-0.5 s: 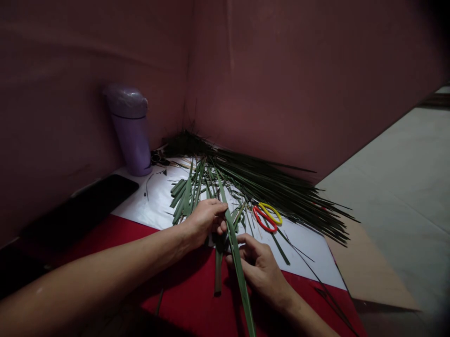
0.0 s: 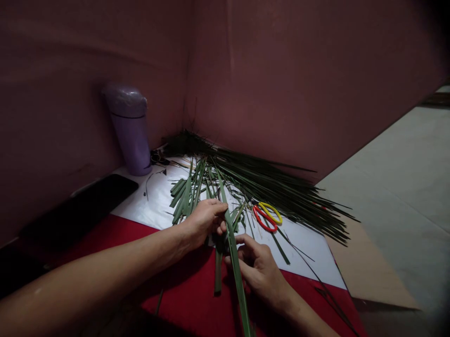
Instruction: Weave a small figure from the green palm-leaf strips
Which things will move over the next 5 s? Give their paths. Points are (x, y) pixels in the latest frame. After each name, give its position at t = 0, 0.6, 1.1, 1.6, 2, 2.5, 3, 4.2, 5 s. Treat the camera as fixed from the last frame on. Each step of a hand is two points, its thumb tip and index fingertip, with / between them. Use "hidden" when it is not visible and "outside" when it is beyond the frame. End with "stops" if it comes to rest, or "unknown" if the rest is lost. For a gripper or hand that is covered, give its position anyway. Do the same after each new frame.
right hand: (229, 259)/(228, 251) (229, 259)/(227, 250) (228, 260)/(227, 250) (230, 258)/(228, 246) (229, 259)/(229, 247) (230, 256)/(229, 248) (233, 253)/(232, 247) (233, 256)/(235, 249) (235, 250)/(236, 244)

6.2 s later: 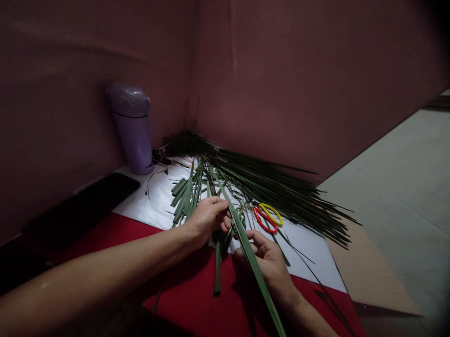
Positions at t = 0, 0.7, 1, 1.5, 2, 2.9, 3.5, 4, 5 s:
long green palm-leaf strip, partly woven: (245, 243) (242, 243) (242, 243) (243, 243) (244, 243) (241, 243) (241, 244) (240, 244) (235, 244)

